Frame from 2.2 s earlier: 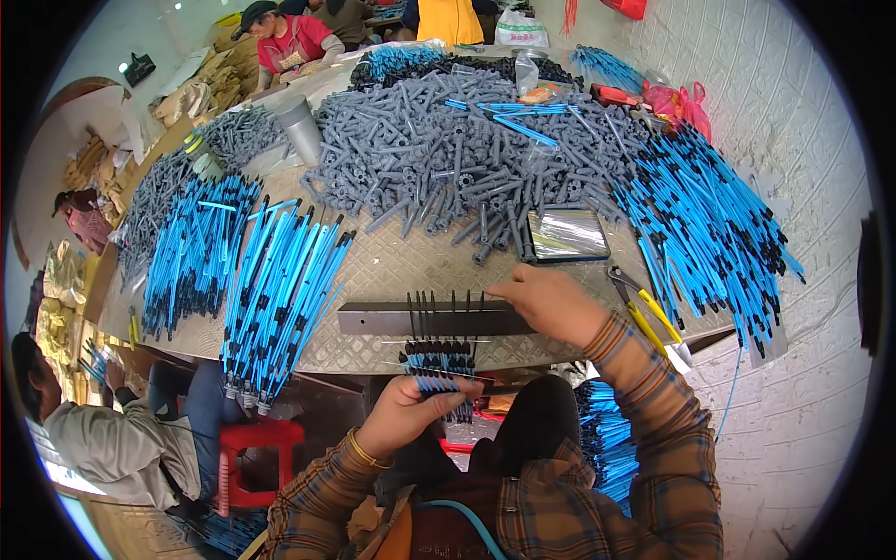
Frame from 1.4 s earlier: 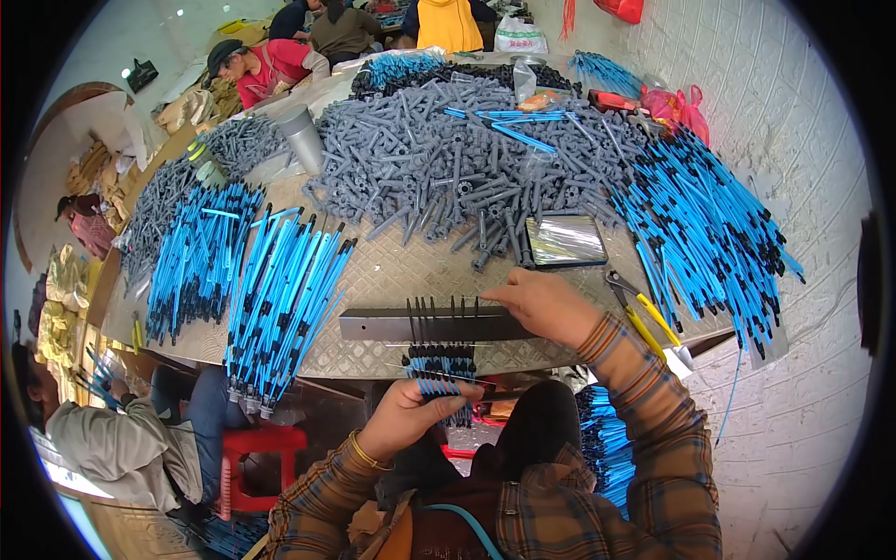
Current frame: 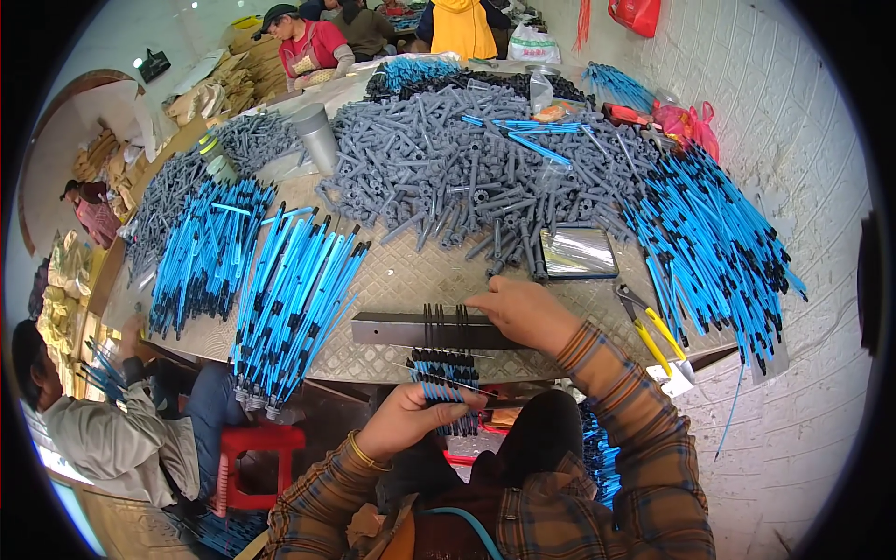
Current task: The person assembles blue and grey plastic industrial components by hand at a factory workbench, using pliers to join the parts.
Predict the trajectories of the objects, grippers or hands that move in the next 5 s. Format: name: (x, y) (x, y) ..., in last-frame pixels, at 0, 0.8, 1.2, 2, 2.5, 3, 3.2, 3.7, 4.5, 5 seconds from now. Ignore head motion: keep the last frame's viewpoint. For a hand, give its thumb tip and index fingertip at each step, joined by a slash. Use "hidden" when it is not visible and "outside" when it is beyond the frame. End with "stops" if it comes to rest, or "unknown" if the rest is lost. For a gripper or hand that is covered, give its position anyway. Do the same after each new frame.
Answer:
bundle of blue and black ribs: (444, 375) (432, 374) (427, 374) (433, 378) (432, 383) (426, 475) (444, 483) (471, 470) (455, 429) (450, 426)
left hand: (461, 410)/(476, 401) (446, 407)/(462, 398) (434, 408)/(451, 401) (439, 412)/(457, 407) (436, 417)/(455, 409) (425, 523)/(433, 515) (430, 507)/(438, 497) (481, 490)/(486, 475) (415, 417)/(404, 390) (410, 390)/(413, 389)
right hand: (490, 310)/(473, 304) (474, 313)/(458, 307) (456, 309)/(440, 303) (455, 311)/(452, 302) (474, 346)/(457, 332) (483, 459)/(468, 455) (476, 482)/(457, 470) (460, 509)/(444, 476) (438, 431)/(435, 431) (433, 432)/(431, 437)

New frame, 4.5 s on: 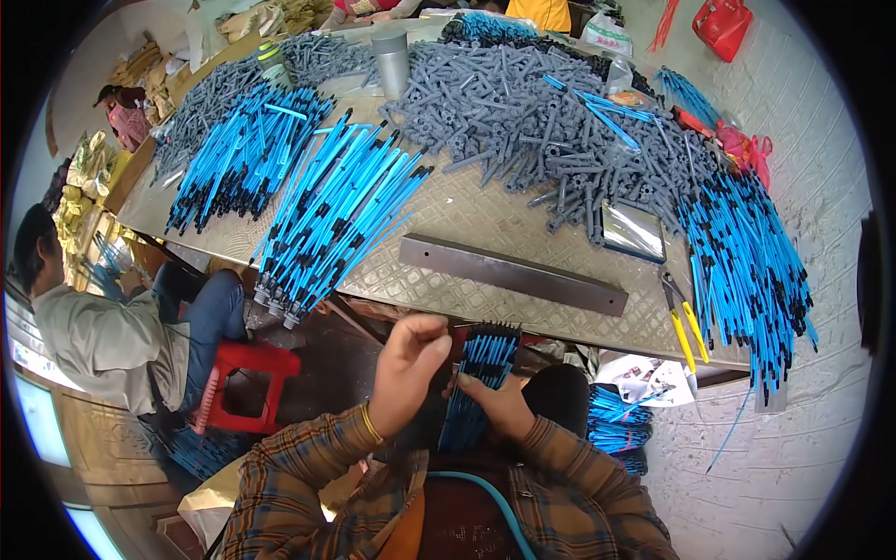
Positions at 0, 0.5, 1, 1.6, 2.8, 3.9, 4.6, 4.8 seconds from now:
bundle of blue and black ribs: (479, 378) (474, 374) (481, 378) (496, 374) (465, 378) (460, 385) stops
left hand: (450, 354)/(443, 323) (450, 324)/(453, 324) (505, 133)/(503, 122) (505, 129)/(506, 124) (436, 307)/(449, 299) (437, 360)/(463, 329) (443, 351)/(456, 318) (442, 358)/(459, 322)
right hand: (462, 376)/(456, 377) (456, 377)/(451, 382) (466, 380)/(458, 381) (480, 375)/(472, 374) (450, 381)/(445, 377) (451, 380)/(441, 383) (450, 378)/(440, 380) (451, 381)/(435, 379)

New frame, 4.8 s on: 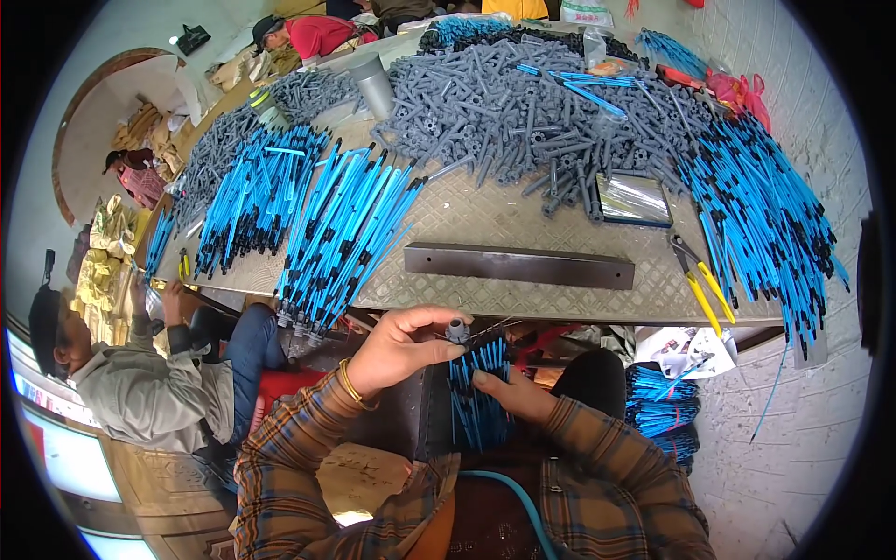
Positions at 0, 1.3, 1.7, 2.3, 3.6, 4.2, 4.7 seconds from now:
grey plastic tube hub: (456, 330) (460, 327) (454, 338) (473, 332) stops
left hand: (453, 353)/(465, 317) (464, 349)/(469, 322) (456, 359)/(467, 329) (484, 353)/(486, 326) (475, 353)/(493, 330) (485, 350)/(490, 331) (480, 346)/(490, 310)
right hand: (472, 376)/(459, 377) (481, 376)/(482, 361) (480, 379)/(464, 379) (493, 381)/(491, 370) (495, 372)/(475, 381) (499, 376)/(491, 369) (496, 371)/(487, 374)

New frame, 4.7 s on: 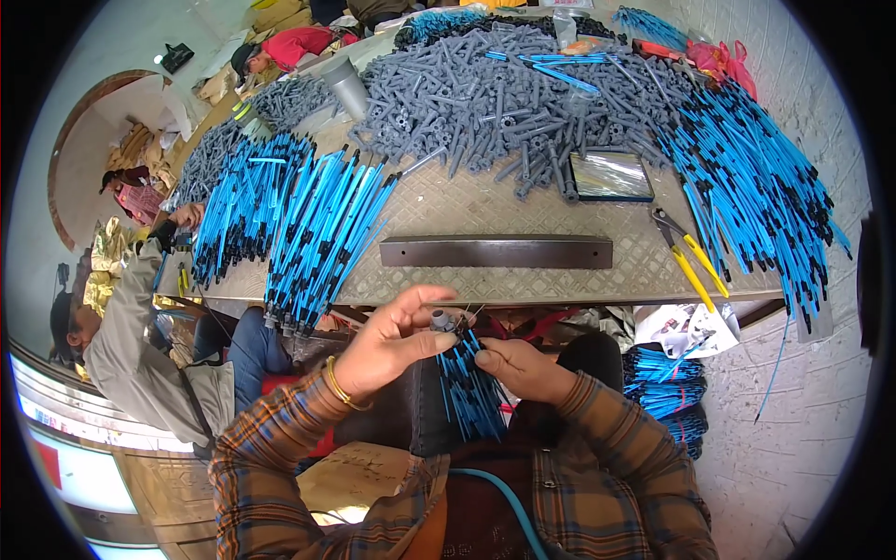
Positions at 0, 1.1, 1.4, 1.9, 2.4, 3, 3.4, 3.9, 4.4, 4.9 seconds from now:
bundle of blue and black ribs: (468, 378) (450, 380) (454, 385) (461, 393) (462, 394) (460, 391) (460, 394) (462, 398) (464, 409) (480, 395)
grey plastic tube hub: (444, 322) (419, 316) (426, 323) (437, 335) (433, 330) (430, 328) (431, 329) (435, 335) (434, 347) (454, 338)
left hand: (449, 334)/(459, 297) (433, 321)/(446, 316) (437, 330)/(453, 322) (448, 347)/(467, 342) (443, 338)/(463, 335) (441, 335)/(460, 330) (440, 336)/(457, 333) (453, 349)/(463, 339) (470, 349)/(463, 347) (485, 345)/(478, 341)
right hand: (475, 359)/(469, 362) (460, 366)/(466, 354) (464, 367)/(469, 351) (473, 381)/(476, 364) (465, 373)/(474, 363) (462, 372)/(476, 360) (464, 372)/(473, 359) (466, 375)/(474, 365) (469, 379)/(468, 368) (515, 376)/(512, 346)

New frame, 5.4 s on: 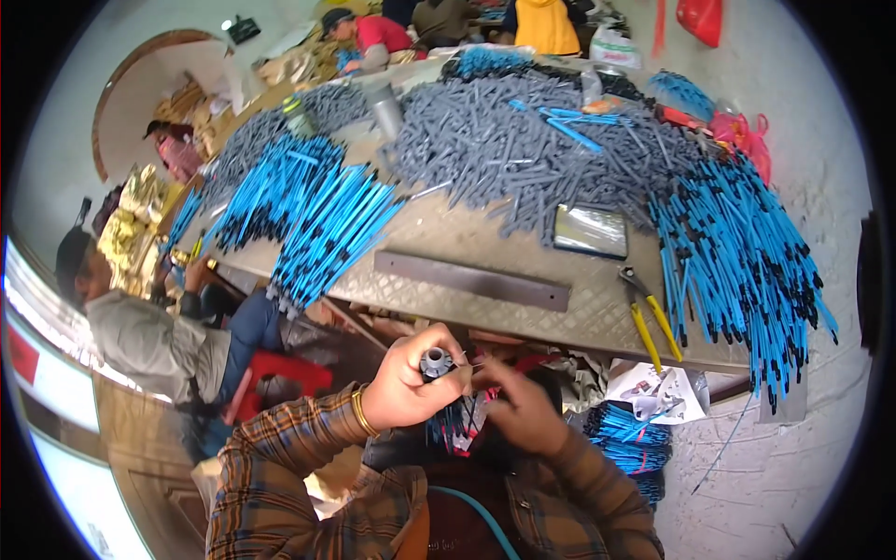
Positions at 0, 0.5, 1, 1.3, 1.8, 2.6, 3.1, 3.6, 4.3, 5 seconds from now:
bundle of blue and black ribs: (448, 414) (422, 425) (405, 400) (403, 407) (407, 425) (412, 419) (406, 416) (437, 430) (395, 415) (403, 422)
grey plastic tube hub: (435, 361) (433, 389) (417, 364) (415, 366) (427, 381) (429, 371) (426, 369) (439, 395) (411, 381) (415, 380)
yellow-handled pliers: (645, 312) (645, 312) (645, 312) (639, 300) (570, 381) (498, 359) (495, 361) (513, 443) (478, 430) (469, 430)
left hand: (463, 378)/(456, 365) (454, 403)/(442, 388) (434, 386)/(429, 373) (434, 384)/(429, 371) (445, 400)/(439, 386) (444, 392)/(439, 376) (442, 394)/(436, 376) (450, 426)/(458, 392) (421, 420)/(440, 388) (427, 419)/(445, 389)
right hand: (476, 411)/(474, 369) (452, 400)/(452, 378) (438, 376)/(441, 366) (614, 313)/(626, 296) (563, 392)/(566, 378) (522, 368)/(510, 341) (526, 374)/(524, 364) (510, 449)/(484, 456) (498, 475)/(484, 433) (480, 475)/(466, 450)

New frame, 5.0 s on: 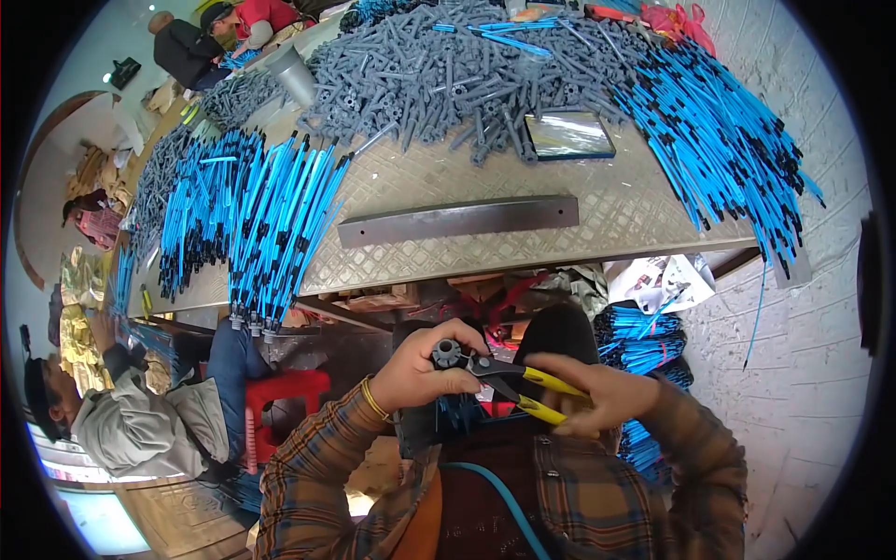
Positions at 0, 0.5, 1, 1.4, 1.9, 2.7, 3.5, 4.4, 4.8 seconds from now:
grey plastic tube hub: (447, 353) (452, 360) (472, 369) (471, 372) (462, 366) (440, 334) (436, 367) stops
yellow-handled pliers: (521, 384) (524, 384) (531, 406) (546, 391) (540, 383) (536, 359) (534, 381) (527, 383) (527, 382)
left hand: (480, 393)/(484, 349) (487, 405)/(491, 356) (495, 417)/(513, 361) (501, 417)/(516, 368) (499, 401)/(507, 369) (476, 370)/(479, 323) (471, 400)/(484, 352) (465, 393)/(471, 351) (472, 395)/(474, 353)
right hand: (557, 428)/(527, 406) (556, 420)/(534, 394) (550, 416)/(539, 434) (578, 398)/(571, 414) (567, 406)/(555, 407) (551, 384)/(549, 366) (555, 407)/(548, 399) (542, 412)/(541, 404) (544, 418)/(543, 395)

